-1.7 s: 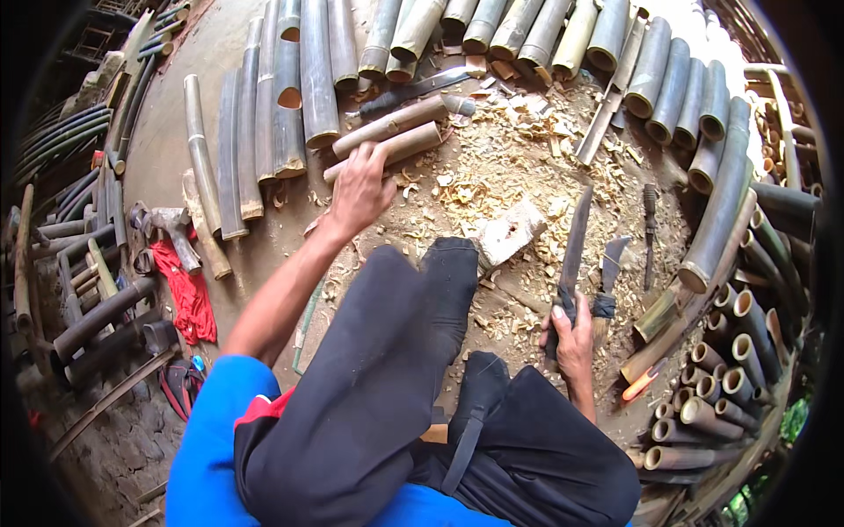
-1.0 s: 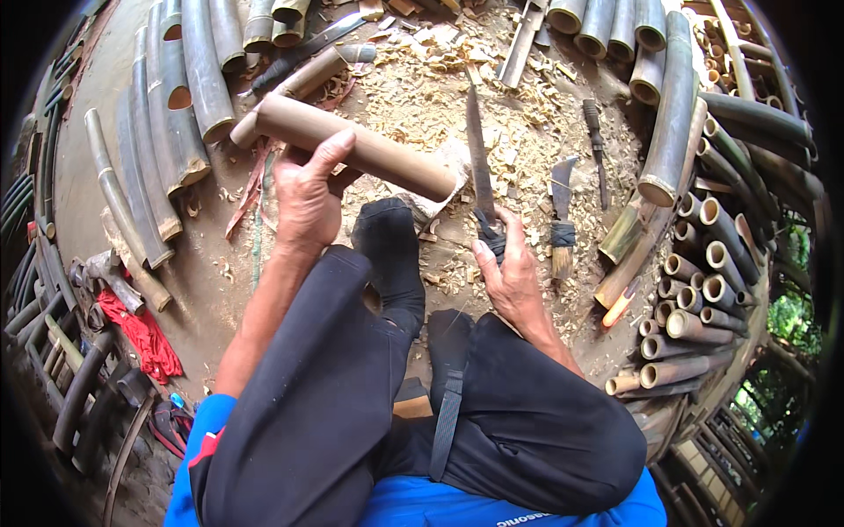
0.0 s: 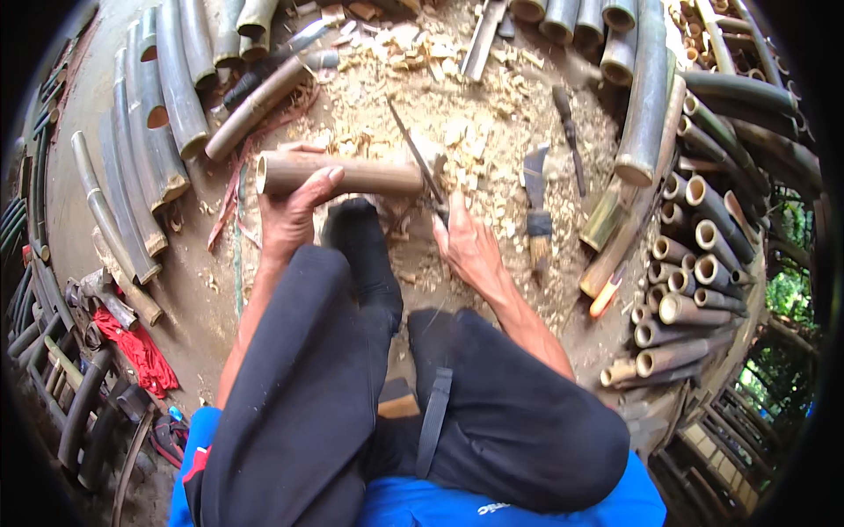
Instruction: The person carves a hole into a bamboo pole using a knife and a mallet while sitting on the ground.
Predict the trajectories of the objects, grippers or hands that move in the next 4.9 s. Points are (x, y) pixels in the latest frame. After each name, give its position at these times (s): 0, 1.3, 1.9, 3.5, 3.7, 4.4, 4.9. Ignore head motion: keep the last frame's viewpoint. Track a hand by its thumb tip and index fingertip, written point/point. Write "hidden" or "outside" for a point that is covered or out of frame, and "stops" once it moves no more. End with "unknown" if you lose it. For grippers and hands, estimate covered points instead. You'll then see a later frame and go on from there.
long machete with black-wrapped handle: (425, 171) (434, 178) (436, 148) (431, 155) (424, 176) (428, 177) (419, 171)
left hand: (337, 170)/(317, 150) (333, 171)/(318, 149) (320, 161)/(310, 147) (326, 166)/(310, 150) (323, 157)/(304, 140) (335, 173)/(318, 154) (328, 199)/(318, 172)
right hand: (439, 220)/(453, 211) (441, 221)/(456, 214) (429, 213)/(456, 190) (431, 219)/(453, 203) (435, 213)/(451, 205) (433, 222)/(453, 208) (425, 218)/(445, 209)

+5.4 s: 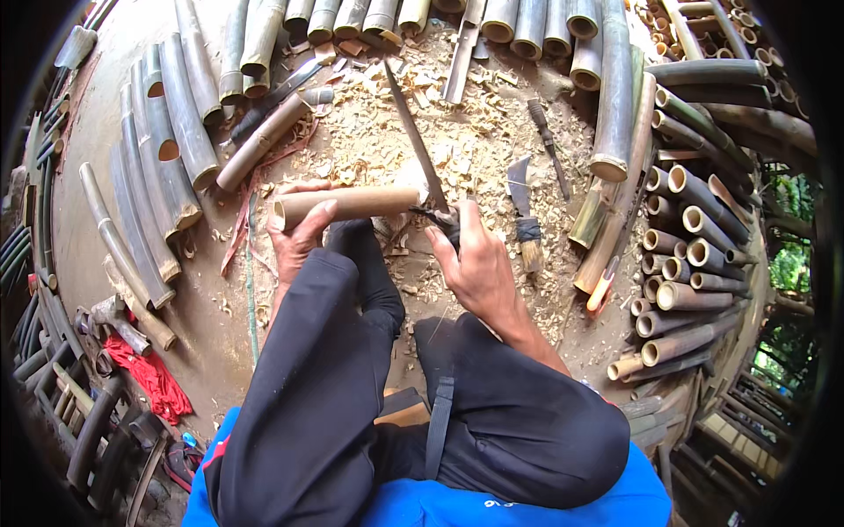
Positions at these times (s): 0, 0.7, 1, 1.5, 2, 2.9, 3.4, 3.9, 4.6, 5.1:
short brown bamboo tube: (347, 204) (353, 207) (362, 210) (370, 197) (315, 129) (343, 182) (350, 197) (355, 203) stops
long machete with black-wrapped handle: (427, 165) (421, 193) (435, 206) (439, 188) (444, 182) (447, 192) (446, 192) (425, 194) stops
left hand: (333, 205)/(316, 184) (354, 235)/(339, 192) (358, 228)/(333, 195) (381, 224)/(355, 173) (336, 189)/(293, 153) (316, 169)/(306, 159) (333, 174)/(320, 171) (353, 180)/(334, 172) (359, 206)/(338, 187) (357, 215)/(339, 199)

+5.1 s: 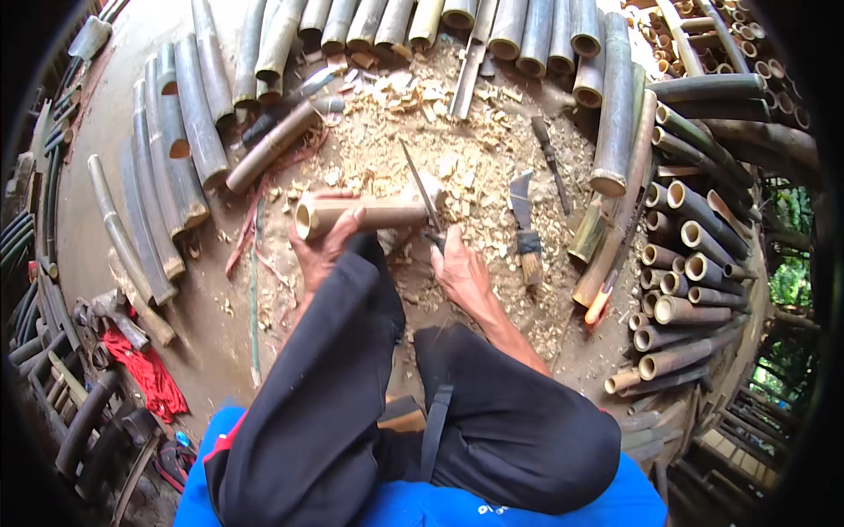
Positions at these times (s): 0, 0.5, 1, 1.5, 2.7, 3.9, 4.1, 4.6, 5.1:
short brown bamboo tube: (364, 215) (353, 215) (360, 222) (352, 212) (369, 208) (367, 223) (386, 218) (466, 219) (529, 110)
long machete with black-wrapped handle: (427, 204) (425, 205) (428, 192) (433, 183) (432, 206) (441, 175) (432, 198) (443, 185) (443, 185)
left hand: (361, 226)/(345, 210) (344, 213)/(327, 195) (359, 232)/(337, 203) (334, 217)/(320, 195) (349, 211)/(332, 194) (329, 262)/(339, 241) (335, 257)/(345, 233) (410, 272)/(411, 167) unknown
right hand: (436, 248)/(450, 240) (437, 247)/(452, 242) (435, 248)/(452, 241) (439, 247)/(458, 238) (438, 247)/(452, 238) (443, 241)/(464, 226) (438, 249)/(454, 241) (436, 264)/(468, 213) (517, 156)/(516, 123)

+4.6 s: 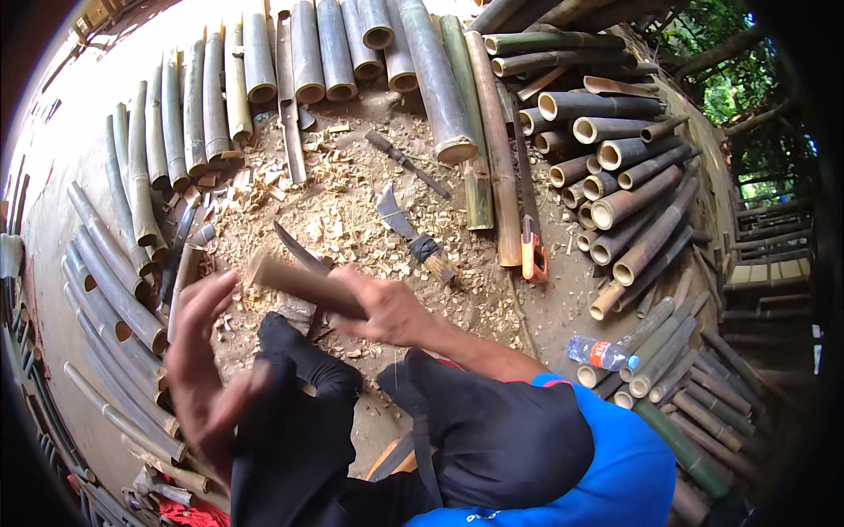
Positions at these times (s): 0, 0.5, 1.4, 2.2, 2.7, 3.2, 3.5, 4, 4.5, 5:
short brown bamboo tube: (311, 287) (353, 136) (318, 159) stops
short brown bamboo tube with a node: (183, 283) (183, 283) (171, 256) (265, 306) (265, 306) (268, 304) (263, 311) (267, 311) (269, 302) (268, 298)
long machete with black-wrapped handle: (306, 256) (306, 256) (321, 277) (306, 279) (294, 267) (311, 278) (289, 263) (309, 249) (315, 255) (316, 272)
right hand: (340, 323)/(341, 265) (379, 176)/(361, 149) (368, 302)/(368, 272) (353, 313)/(356, 286) (334, 306)/(344, 287) (342, 301)/(352, 285) (331, 299)/(341, 280) (337, 295)/(347, 280) (341, 301)/(353, 284) (345, 297)/(354, 285)

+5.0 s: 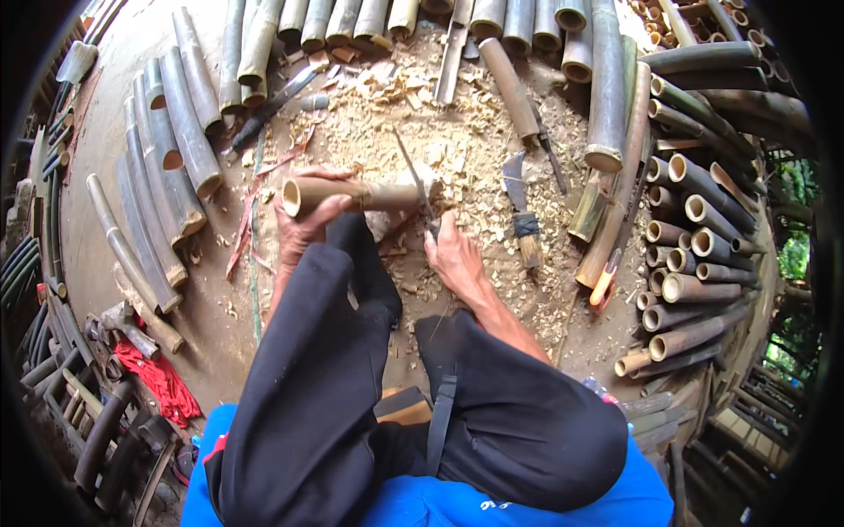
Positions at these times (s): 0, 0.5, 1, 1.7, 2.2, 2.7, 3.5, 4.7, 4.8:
short brown bamboo tube with a node: (353, 196) (349, 203) (342, 208) (353, 209) (355, 212) (348, 206) (354, 221) (304, 181) (313, 182)
long machete with black-wrapped handle: (422, 194) (419, 201) (412, 192) (445, 182) (422, 196) (417, 193) (426, 161) (455, 201) (454, 203)
left hand: (339, 205)/(323, 179) (329, 212)/(318, 178) (333, 216)/(317, 190) (334, 206)/(317, 191) (341, 232)/(322, 200) (333, 230)/(311, 198) (322, 256)/(324, 237) (271, 175)/(277, 135) (277, 171)/(275, 134)
right hand: (423, 232)/(437, 225) (427, 232)/(441, 228) (426, 236)/(441, 227) (430, 231)/(448, 223) (431, 236)/(445, 232) (426, 233)/(442, 226) (428, 229)/(450, 218) (454, 238)/(454, 234) (450, 240)/(451, 236)

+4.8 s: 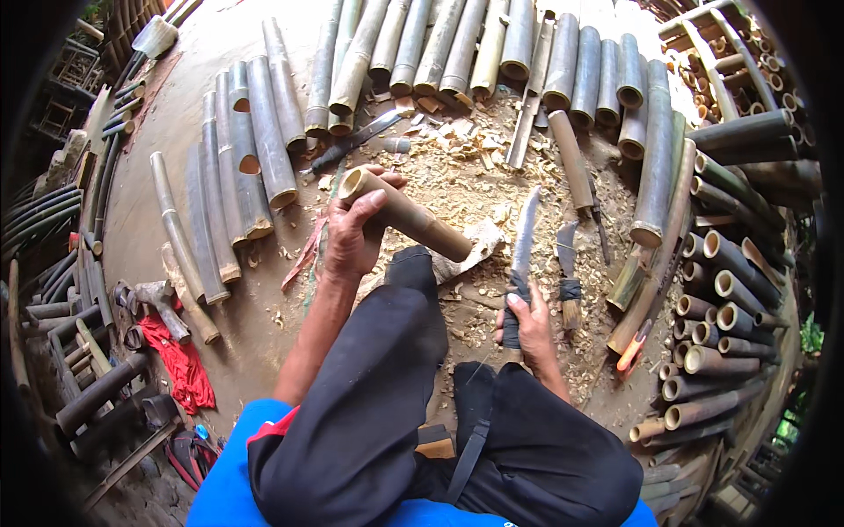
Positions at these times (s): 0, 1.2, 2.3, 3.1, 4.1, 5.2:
short brown bamboo tube with a node: (407, 216) (439, 259) (429, 260) (450, 260) (447, 257) (437, 262)
long machete with black-wrapped handle: (521, 260) (470, 235) (467, 236) (495, 240) (542, 240) (474, 230)
left hand: (380, 198)/(378, 163) (426, 282)/(401, 245) (416, 267)/(393, 239) (441, 267)/(407, 256) (424, 271)/(407, 246) (435, 267)/(407, 249)
right hand: (513, 293)/(512, 289) (469, 300)/(485, 283) (466, 289)/(482, 274) (475, 296)/(494, 278) (500, 302)/(521, 273) (478, 281)/(495, 264)

